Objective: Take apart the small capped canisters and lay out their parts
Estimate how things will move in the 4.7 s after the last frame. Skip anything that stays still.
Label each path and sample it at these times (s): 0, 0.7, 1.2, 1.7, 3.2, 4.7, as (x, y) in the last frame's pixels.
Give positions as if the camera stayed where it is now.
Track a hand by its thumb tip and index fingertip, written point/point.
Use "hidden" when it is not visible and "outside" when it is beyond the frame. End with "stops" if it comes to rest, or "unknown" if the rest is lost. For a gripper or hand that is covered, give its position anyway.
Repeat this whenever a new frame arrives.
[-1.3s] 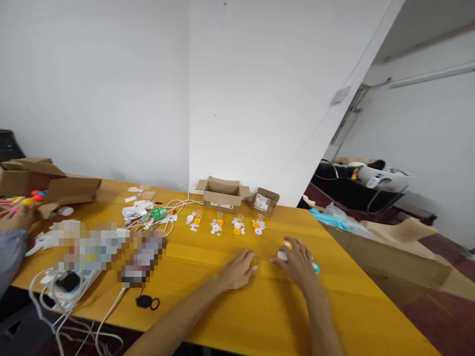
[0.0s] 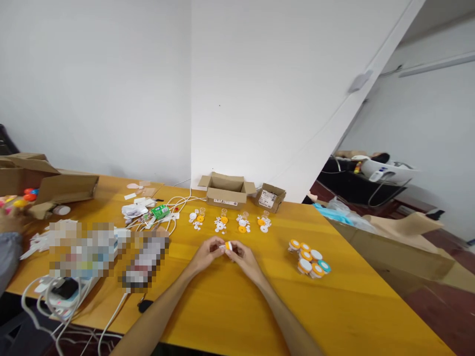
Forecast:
clear plastic canister cup: (223, 247) (223, 249) (223, 251) hidden (224, 251) (192, 237)
left hand: (228, 249)/(225, 247) (225, 246)/(224, 250) (225, 245)/(223, 254) (224, 246)/(222, 256) (223, 244)/(223, 251) (225, 250)/(230, 250)

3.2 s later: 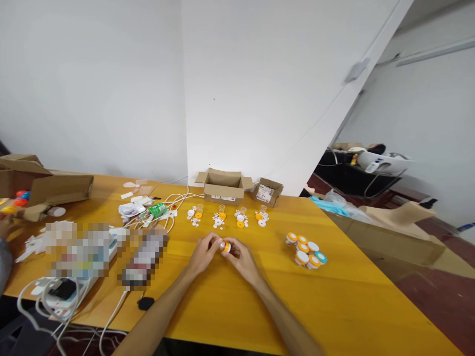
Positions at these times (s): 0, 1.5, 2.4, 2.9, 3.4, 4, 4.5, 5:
clear plastic canister cup: (222, 246) (189, 234) stops
left hand: (221, 239)/(221, 247) (224, 246)/(228, 245) (226, 245)/(225, 247) (225, 246)/(223, 246) (226, 244)/(224, 243) (227, 247)/(226, 242) (226, 248)/(224, 249) (220, 243)/(219, 241)
right hand: (220, 253)/(221, 244) (226, 247)/(224, 241) (222, 250)/(222, 246) (221, 250)/(221, 247) (224, 249)/(225, 243) (225, 249)/(225, 242) (220, 253)/(223, 249) (227, 245)/(228, 241)

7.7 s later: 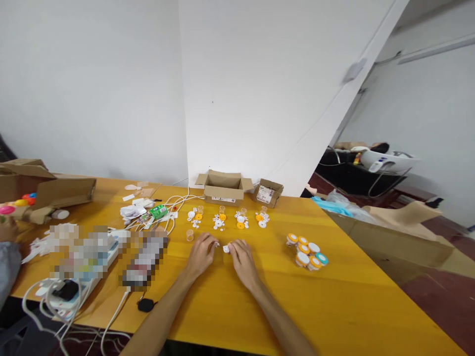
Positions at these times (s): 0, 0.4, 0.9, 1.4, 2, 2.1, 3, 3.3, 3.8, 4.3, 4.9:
small white plastic top piece: (216, 244) (207, 243) (195, 241) stops
white plastic gear housing: (226, 249) (222, 250) (226, 244) (225, 245) (226, 247) (223, 246) hidden hidden hidden (200, 237) (200, 237)
left hand: (214, 243)/(219, 246) (198, 243)/(206, 244) (226, 245)/(229, 243) (229, 248)/(228, 246) (227, 247)/(229, 251) (222, 243)/(225, 247) (217, 248)/(224, 245) (218, 252)/(222, 252) (215, 250)/(225, 244) (224, 253)/(228, 249) (219, 249)/(220, 240)
right hand: (229, 244)/(228, 256) (226, 246)/(225, 255) (230, 244)/(225, 245) (229, 245)/(224, 251) (232, 243)/(229, 257) (233, 242)/(229, 256) (223, 253)/(219, 253) (234, 249)/(230, 240) (224, 251)/(224, 245) (222, 254)/(226, 247) (226, 255)/(223, 246)

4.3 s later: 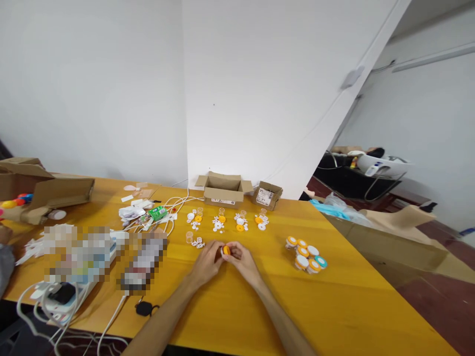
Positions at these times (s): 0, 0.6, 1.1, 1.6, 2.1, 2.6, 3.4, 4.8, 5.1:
orange canister collar: (226, 250) (229, 251) (223, 250) (219, 249) (214, 248) (215, 249) (216, 251) (211, 248) (210, 248)
round white canister cap: (223, 251) (218, 244) (222, 248) (224, 250) (220, 244) (223, 251) (222, 246) (216, 242) (216, 241)
left hand: (223, 256)/(227, 251) (218, 251)/(220, 242) (223, 253)/(226, 245) (224, 256)/(229, 247) (218, 250)/(222, 240) (223, 256)/(232, 250) (220, 252)/(225, 242) (213, 247)/(219, 238) (214, 246)/(219, 237)
right hand: (221, 256)/(225, 250) (226, 257)/(223, 249) (228, 250)/(220, 250) (229, 251)/(224, 255) (228, 254)/(224, 256) (227, 254)/(220, 254) (233, 246)/(231, 250) (232, 243)/(223, 240) (225, 248)/(217, 250)

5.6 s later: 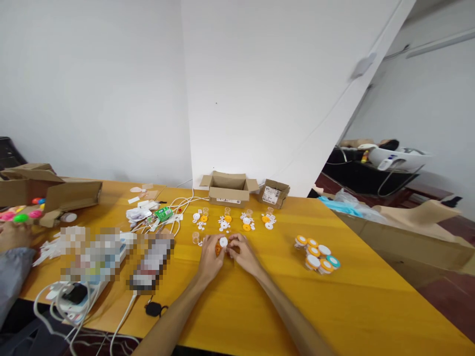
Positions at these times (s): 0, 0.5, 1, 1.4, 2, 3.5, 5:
left hand: (222, 248)/(226, 238) (223, 247)/(227, 239) (228, 249)/(229, 241) (228, 248)/(230, 242) (229, 246)/(230, 243) (230, 243)/(229, 249) (227, 245)/(227, 249)

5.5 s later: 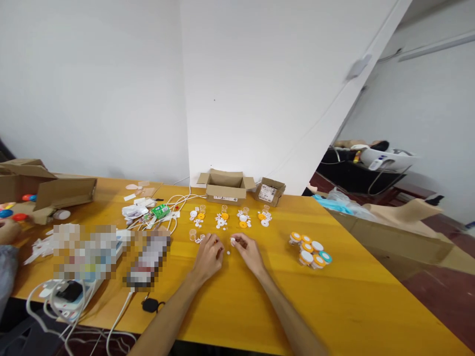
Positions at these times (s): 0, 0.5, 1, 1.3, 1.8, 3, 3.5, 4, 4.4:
orange canister collar: hidden hidden hidden hidden (215, 245) hidden hidden (189, 250) (189, 250)
round white canister cap: (233, 240) (234, 242) (234, 243) (233, 243) (231, 242) hidden hidden (200, 250) (200, 250)
left hand: (218, 249)/(225, 254) (218, 250)/(225, 253) (216, 246)/(225, 246) (216, 239)/(224, 238) (190, 230)/(190, 221) (219, 257)/(220, 241) unknown

